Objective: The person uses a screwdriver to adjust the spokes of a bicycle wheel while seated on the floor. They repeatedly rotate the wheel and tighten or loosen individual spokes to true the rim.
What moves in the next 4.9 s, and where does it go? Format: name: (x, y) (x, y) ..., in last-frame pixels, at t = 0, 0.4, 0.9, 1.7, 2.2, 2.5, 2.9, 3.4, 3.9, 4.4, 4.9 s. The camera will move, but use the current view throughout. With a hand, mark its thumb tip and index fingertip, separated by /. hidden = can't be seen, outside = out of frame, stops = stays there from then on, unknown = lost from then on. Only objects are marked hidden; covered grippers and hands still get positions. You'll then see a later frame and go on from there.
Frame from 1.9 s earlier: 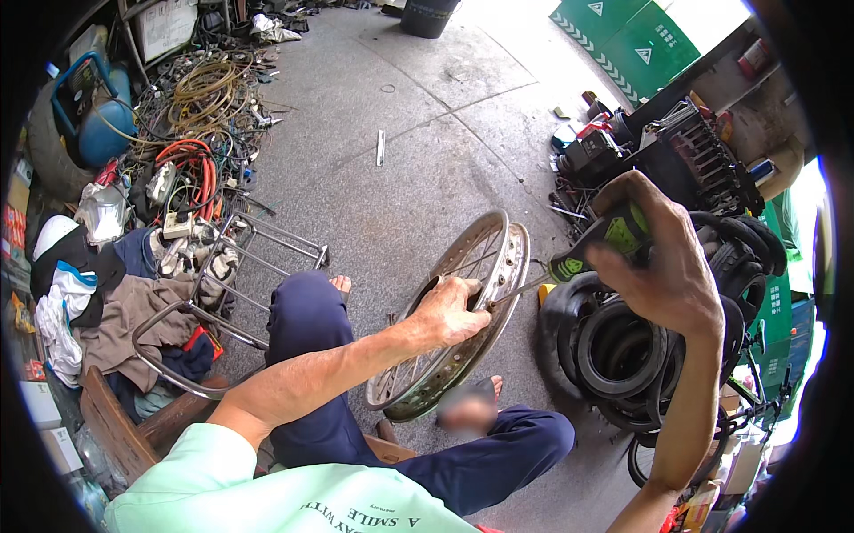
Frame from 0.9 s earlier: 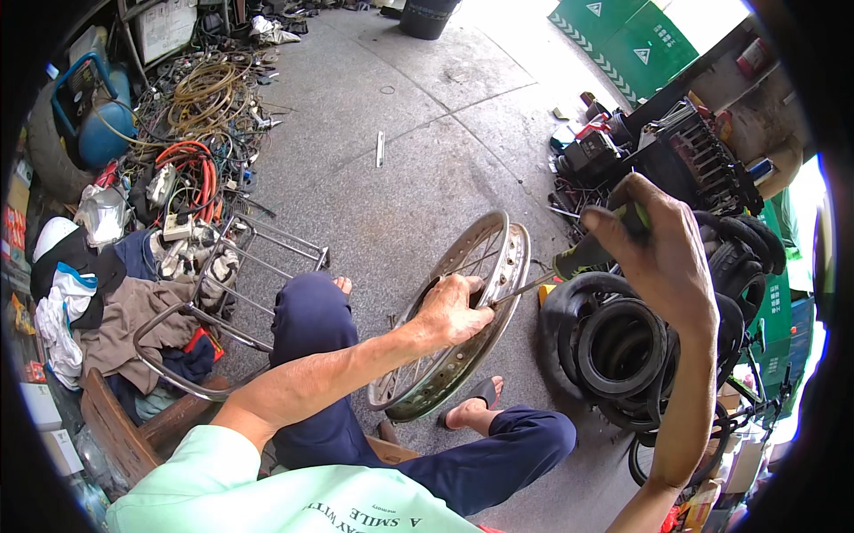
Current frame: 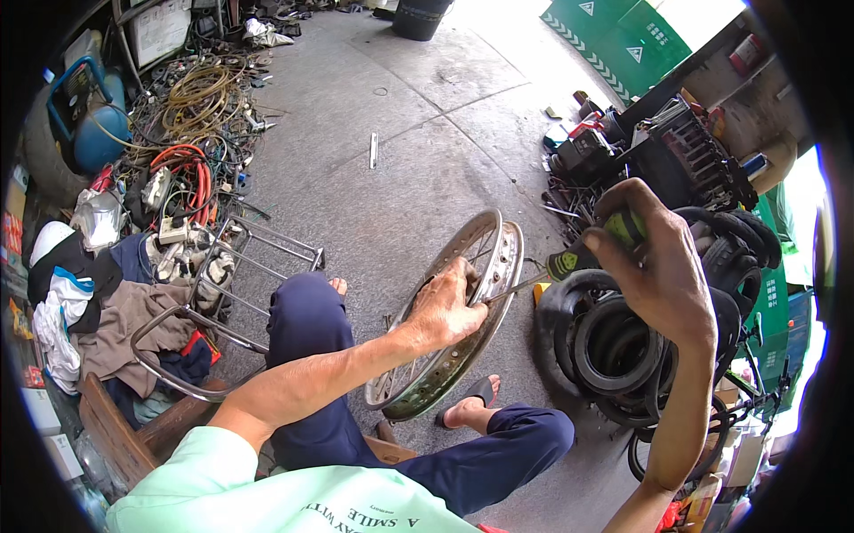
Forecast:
metal spoked wheel rim: (447, 316) (446, 314) (450, 313) (464, 312) (459, 316) (461, 311) (459, 317) (468, 316) (466, 307) (463, 316) (462, 322)
green and black screwdriver: (574, 260) (569, 257) (570, 259) (602, 252) (591, 231) (593, 249) (592, 237) (591, 260) (598, 244) (602, 218) (598, 217)
left hand: (480, 306)/(472, 278) (479, 307)/(491, 285) (484, 310)/(487, 296) (479, 301)/(485, 287) (479, 307)/(483, 284) (468, 317)/(465, 287) (472, 304)/(474, 289) (480, 293)/(482, 282) (486, 282)/(481, 279) (488, 287)/(484, 272) (476, 292)/(483, 262)
right hand: (591, 244)/(612, 216) (596, 226)/(614, 218) (581, 229)/(598, 209) (610, 247)/(603, 200) (585, 218)/(612, 177) (601, 206)/(614, 198) (601, 223)/(608, 207) (606, 238)/(607, 223) (607, 229)/(604, 217) (594, 218)/(594, 211) (586, 240)/(580, 232)

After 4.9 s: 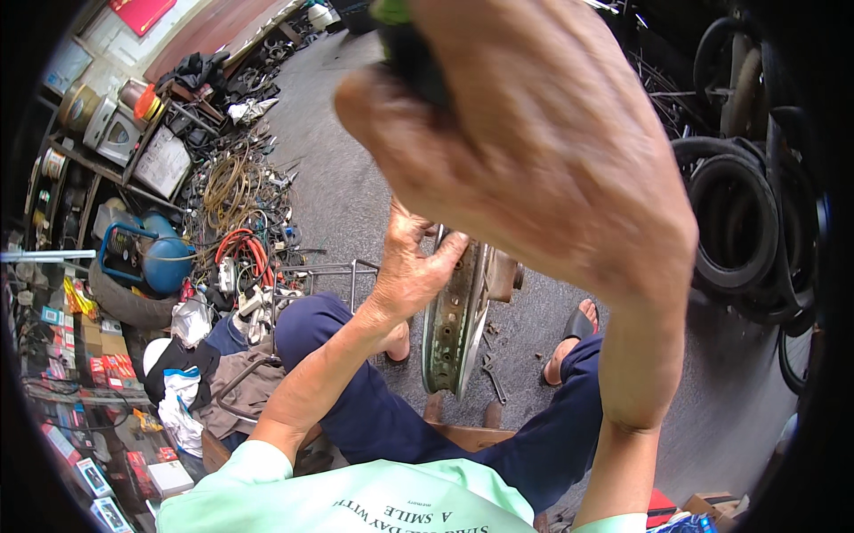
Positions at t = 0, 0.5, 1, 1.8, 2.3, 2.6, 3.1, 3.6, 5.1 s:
metal spoked wheel rim: (462, 282) (468, 285) (463, 265) (472, 260) (472, 256) (465, 258) (470, 261) (464, 264) (458, 274)
green and black screwdriver: (416, 69) (379, 48) (640, 184) (487, 311) (486, 318) (486, 307) (492, 310) (495, 302) (427, 151)
left hand: (465, 241)/(455, 203) (460, 230)/(462, 209) (462, 229)/(466, 215) (457, 227)/(466, 209) (456, 233)/(465, 216) (456, 240)/(463, 218) (457, 247)/(462, 228) (456, 239)/(445, 200) (490, 250)/(497, 244)
right hand: (402, 116)/(431, 106) (417, 111)/(435, 111) (620, 104)/(597, 109) (453, 273)/(464, 239) (452, 281)/(466, 233) (454, 288)/(467, 238) (457, 297)/(471, 248) (458, 297)/(471, 248) outside

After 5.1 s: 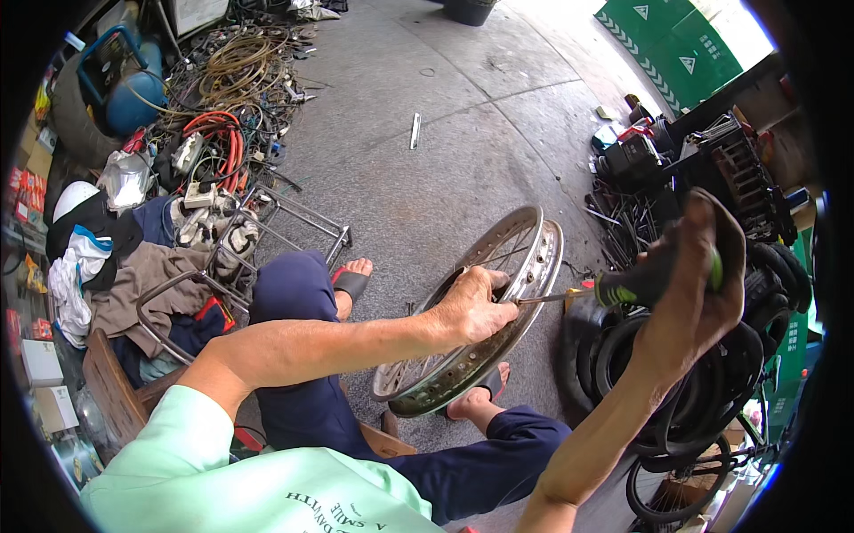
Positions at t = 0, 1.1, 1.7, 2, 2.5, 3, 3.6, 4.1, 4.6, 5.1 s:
green and black screwdriver: (624, 286) (614, 245) (616, 247) (616, 243) (609, 247) (612, 247) (564, 306) (546, 310) stops
left hand: (513, 310)/(515, 307) (514, 331)/(518, 311) (513, 331)/(525, 305) (512, 335)/(528, 307) (513, 346)/(528, 318) (517, 336)/(528, 308) (514, 327)/(528, 298) stops
right hand: (694, 197)/(693, 188) (638, 199)/(653, 170) (644, 211)/(659, 188) (640, 201)/(657, 171) (624, 200)/(649, 177) (644, 195)/(661, 184) (541, 302)/(550, 296) (524, 307)/(537, 301) stops

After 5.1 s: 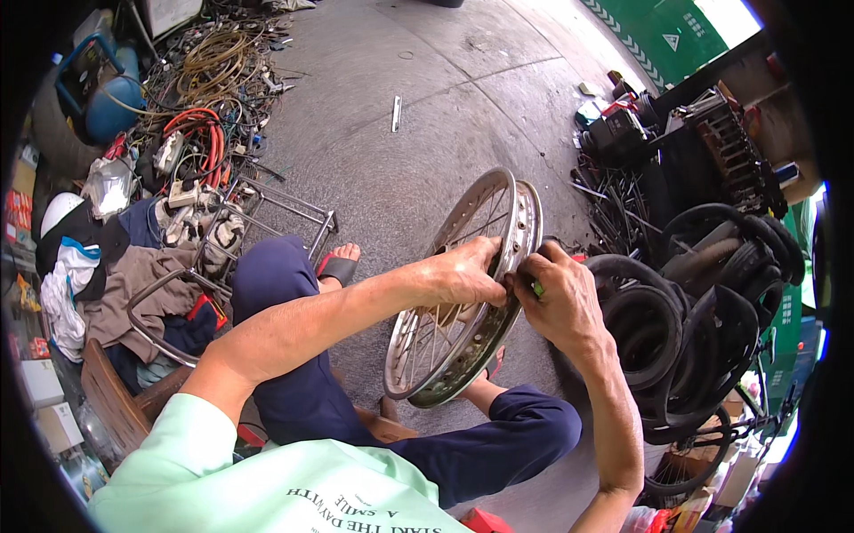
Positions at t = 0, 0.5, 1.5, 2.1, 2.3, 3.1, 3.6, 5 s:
metal spoked wheel rim: (466, 288) (470, 288) (479, 296) (489, 273) (492, 269) (485, 290) (473, 285) (460, 290)
green and black screwdriver: (536, 286) (530, 283) (477, 343) (440, 367) (456, 351) (517, 350) hidden (642, 359)
left hand: (502, 299)/(518, 270) (501, 303)/(518, 269) (518, 271)/(504, 259) (512, 195)/(490, 221) (502, 198)/(489, 229) (499, 256)/(501, 258) (504, 288)/(513, 269) (521, 315)/(508, 294)
right hand: (518, 286)/(523, 271) (512, 289)/(519, 270) (471, 328)/(477, 325) (423, 353)/(424, 346) (445, 336)/(443, 334) (494, 325)/(494, 323) (507, 317)/(504, 318) (777, 396)/(730, 386)

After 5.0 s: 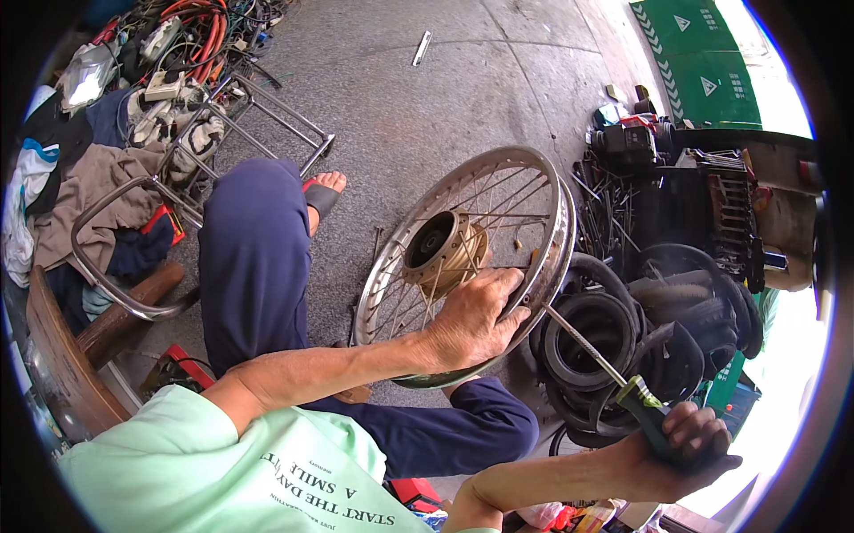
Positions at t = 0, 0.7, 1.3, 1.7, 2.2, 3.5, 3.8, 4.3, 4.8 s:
metal spoked wheel rim: (467, 266) (465, 266) (469, 265) (470, 265) (472, 266) (491, 267) (488, 263) (488, 242) (481, 218)
green and black screwdriver: (638, 397) (624, 379) (633, 313) (639, 323) (639, 309) (502, 321) (490, 306) (473, 285) (467, 267)
left hand: (524, 311)/(518, 285) (525, 312)/(514, 289) (515, 323)/(506, 302) (513, 312)/(513, 294) (515, 303)/(520, 287) (499, 274)/(498, 267) (500, 260)/(487, 257) (536, 233)/(502, 232) (546, 212)/(509, 207)
right hand: (732, 468)/(703, 447) (726, 432)/(704, 397) (757, 322)/(734, 282) (743, 352)/(734, 325) (768, 327)/(736, 287) (526, 283)/(534, 264) (499, 248)/(503, 239) (510, 235)/(498, 230) (510, 241)/(504, 237)

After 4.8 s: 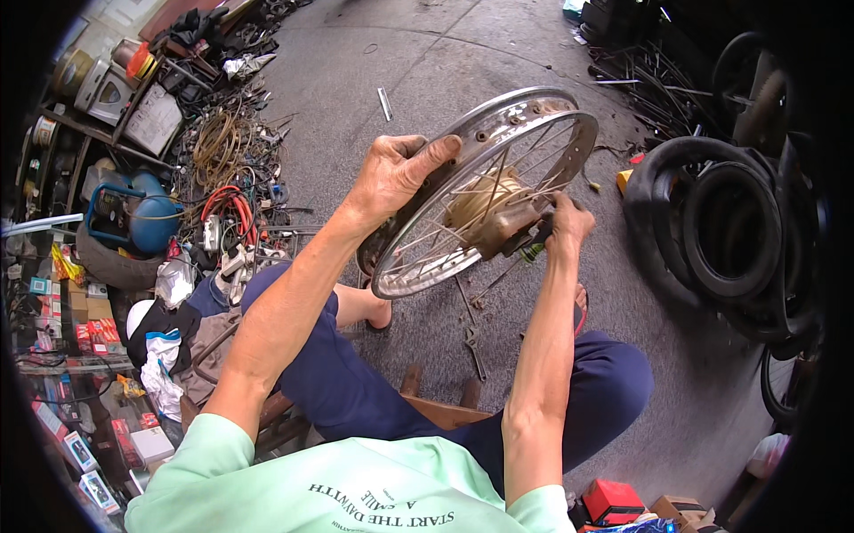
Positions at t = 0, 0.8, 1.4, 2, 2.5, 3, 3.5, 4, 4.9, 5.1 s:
metal spoked wheel rim: (479, 195) (467, 185) (475, 187) (487, 186) (454, 236) (452, 253) (447, 243) (448, 242) (447, 239) (438, 238)
green and black screwdriver: (536, 245) (500, 199) (476, 226) hidden hidden (665, 182) (616, 117) (600, 115) (589, 106) (569, 72)
left hand: (458, 146)/(449, 170) (455, 128)/(453, 156) (480, 131)/(474, 161) (472, 166)/(471, 184) (454, 211)/(457, 220) (483, 215)/(486, 195) (470, 203)/(484, 196) (470, 203)/(486, 196) (470, 201)/(488, 194) (425, 168)/(471, 183)
right hand: (556, 191)/(552, 192) (482, 190)/(495, 177) (461, 201)/(470, 188) (473, 190)/(480, 181) (462, 216)/(468, 227) (738, 56)/(732, 59) unknown

